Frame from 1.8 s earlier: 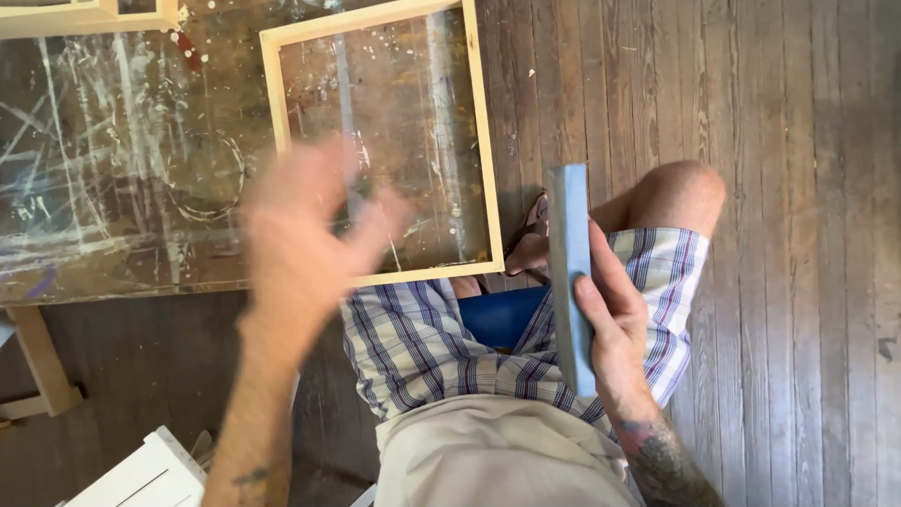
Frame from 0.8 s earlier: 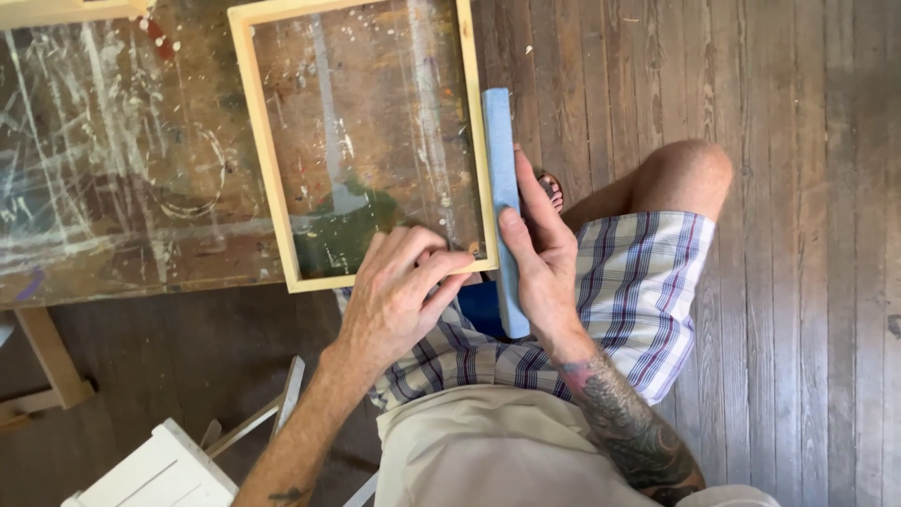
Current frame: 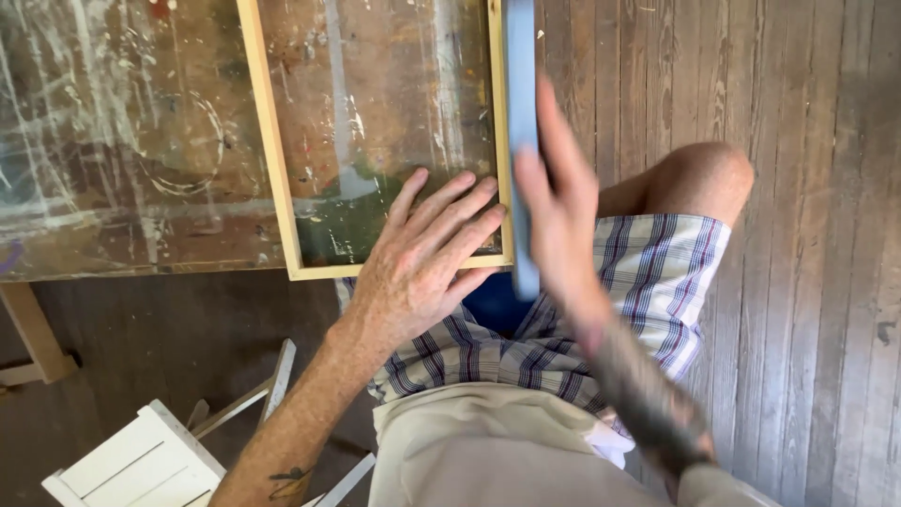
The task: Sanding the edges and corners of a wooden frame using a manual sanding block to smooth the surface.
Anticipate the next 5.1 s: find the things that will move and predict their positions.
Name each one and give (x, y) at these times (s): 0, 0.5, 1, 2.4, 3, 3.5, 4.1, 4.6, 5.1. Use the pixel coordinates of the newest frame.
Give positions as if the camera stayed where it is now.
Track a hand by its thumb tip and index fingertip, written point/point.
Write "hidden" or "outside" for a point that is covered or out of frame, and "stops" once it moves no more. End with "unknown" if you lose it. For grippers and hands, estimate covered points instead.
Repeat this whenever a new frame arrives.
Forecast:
light wooden rectangular frame: (383, 121) (383, 119) (377, 123) (387, 120) (393, 115) (389, 118) (383, 118) (386, 125) (403, 128)
blue sanding block: (522, 144) (525, 257) (522, 278) outside (513, 25) (516, 40) (518, 205) (517, 152) (523, 117)
left hand: (494, 259)/(497, 211) (491, 255)/(495, 206) (485, 258)/(492, 210) (495, 272)/(503, 209) (502, 261)/(496, 208) (497, 272)/(498, 208) (494, 268)/(492, 209) (490, 269)/(499, 212) (491, 278)/(497, 217)
right hand: (523, 152)/(547, 88) (523, 264)/(543, 197) (517, 297)/(540, 226) outside (499, 17)/outside (501, 38)/outside (511, 214)/(547, 150) (515, 156)/(537, 86) (524, 125)/(539, 54)

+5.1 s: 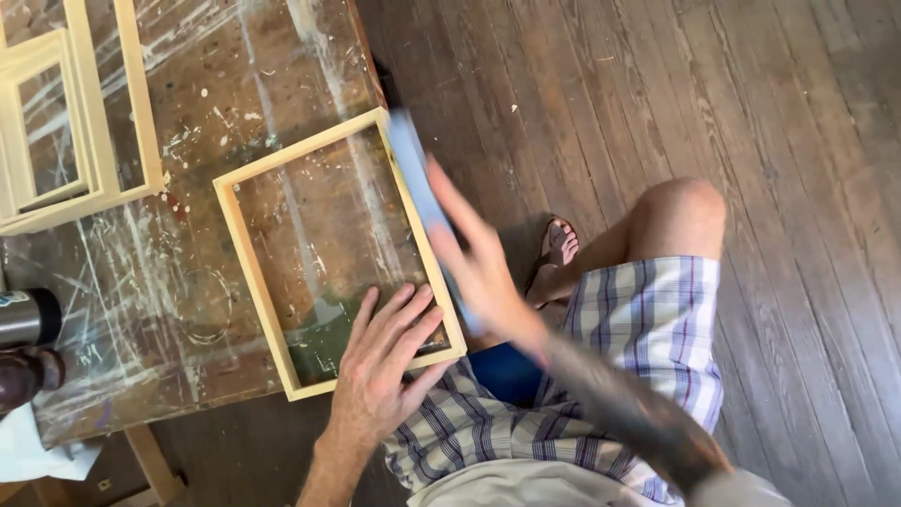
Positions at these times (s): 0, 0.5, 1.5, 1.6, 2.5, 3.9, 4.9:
blue sanding block: (434, 223) (434, 232) (412, 170) (448, 273) (404, 141) (415, 199) (445, 278)
right hand: (433, 230)/(434, 170) (432, 240)/(433, 182) (410, 170)/(413, 112) (446, 285)/(450, 224) (401, 140)/(404, 86) (416, 201)/(421, 144) (445, 289)/(449, 228)

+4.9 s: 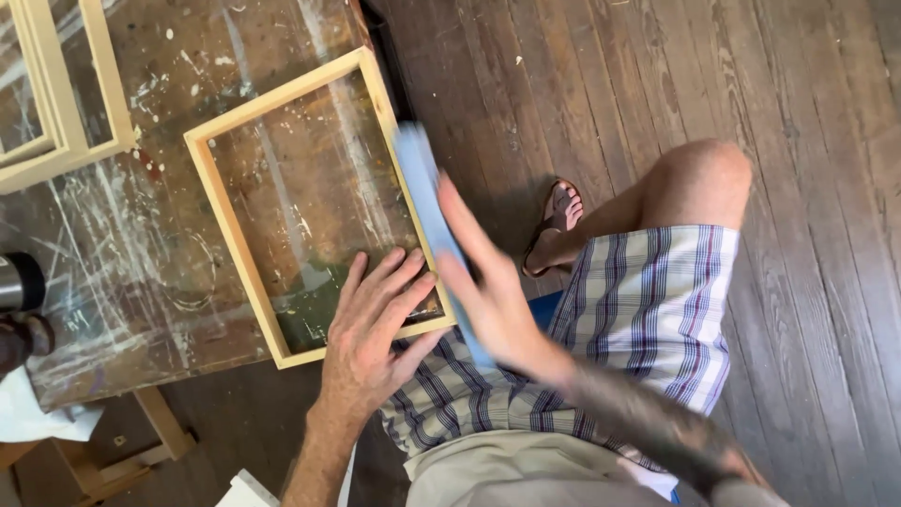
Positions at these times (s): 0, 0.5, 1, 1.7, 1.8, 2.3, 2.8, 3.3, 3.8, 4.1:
light wooden rectangular frame: (322, 213) (320, 216) (316, 214) (317, 227) (307, 221) (327, 225) (323, 226) (317, 223) (307, 229) (314, 221)
blue sanding block: (442, 244) (458, 296) (461, 320) (428, 224) (415, 140) (417, 207) (407, 199) (412, 194) (413, 157) (481, 379)
left hand: (449, 328)/(431, 277) (448, 327)/(429, 278) (442, 326)/(426, 279) (446, 323)/(425, 279) (446, 320)/(427, 279) (468, 315)/(431, 263) (464, 317)/(429, 269) (458, 317)/(429, 270) (442, 324)/(423, 281) (435, 319)/(421, 277)
right hand: (442, 256)/(447, 190) (458, 308)/(460, 240) (461, 338)/(464, 268) (428, 233)/(436, 165) (402, 128)/(410, 78) (409, 204)/(419, 141) (392, 187)/(403, 118) (396, 189)/(414, 117) (401, 138)/(408, 88) (495, 398)/(493, 340)

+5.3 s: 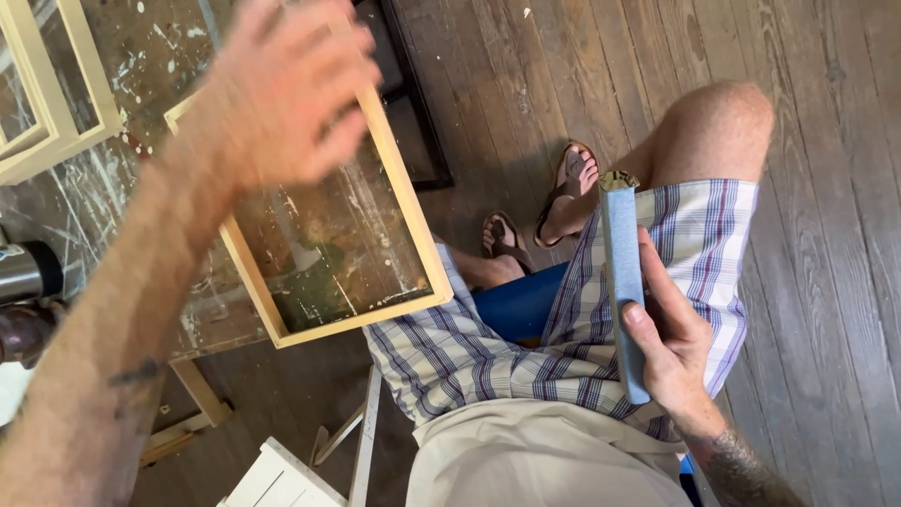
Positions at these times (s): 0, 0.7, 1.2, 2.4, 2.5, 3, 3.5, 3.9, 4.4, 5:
light wooden rectangular frame: (310, 194) (299, 182) (295, 191) (348, 214) (342, 215) (328, 204) (291, 221) stops
blue sanding block: (625, 287) (623, 272) (604, 280) (554, 285) (523, 290) (489, 297) (477, 300) (456, 251) (425, 251) (426, 224)
left hand: (368, 118)/(372, 80) (438, 330)/(417, 271) (473, 288)/(439, 260) (217, 216)/(220, 227) (222, 226)/(219, 237) (207, 215)/(190, 217) (418, 300)/(429, 290) (428, 301)/(407, 241) (442, 299)/(395, 196) (449, 299)/(398, 194)
right hand: (629, 307)/(647, 246) (627, 285)/(648, 220) (606, 294)/(630, 228) (565, 289)/(577, 223) (528, 295)/(538, 226) (492, 305)/(499, 240) (479, 307)/(489, 241) (454, 262)/(465, 193) (424, 262)/(429, 191) (421, 233)/(429, 164)

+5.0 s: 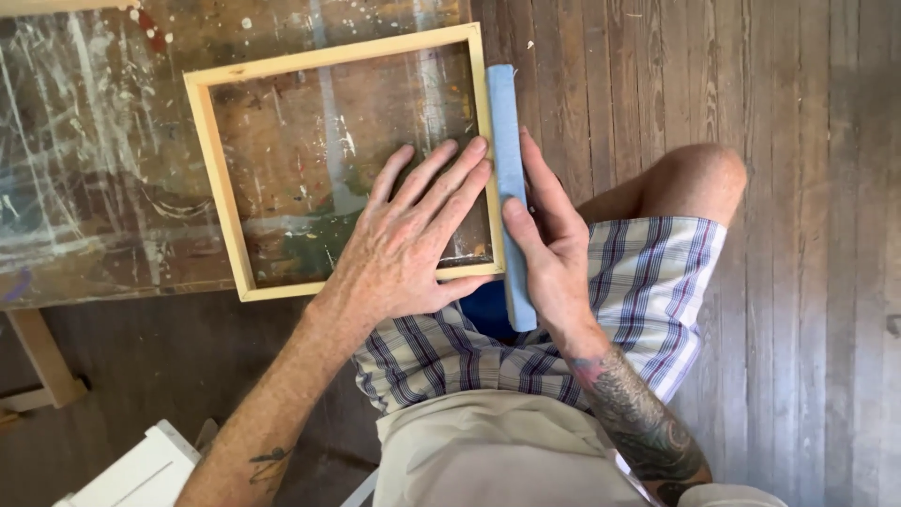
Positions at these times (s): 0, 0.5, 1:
blue sanding block: (511, 197) (503, 148) (502, 158)
right hand: (508, 205)/(527, 143) (499, 148)/(527, 79) (495, 164)/(528, 94)

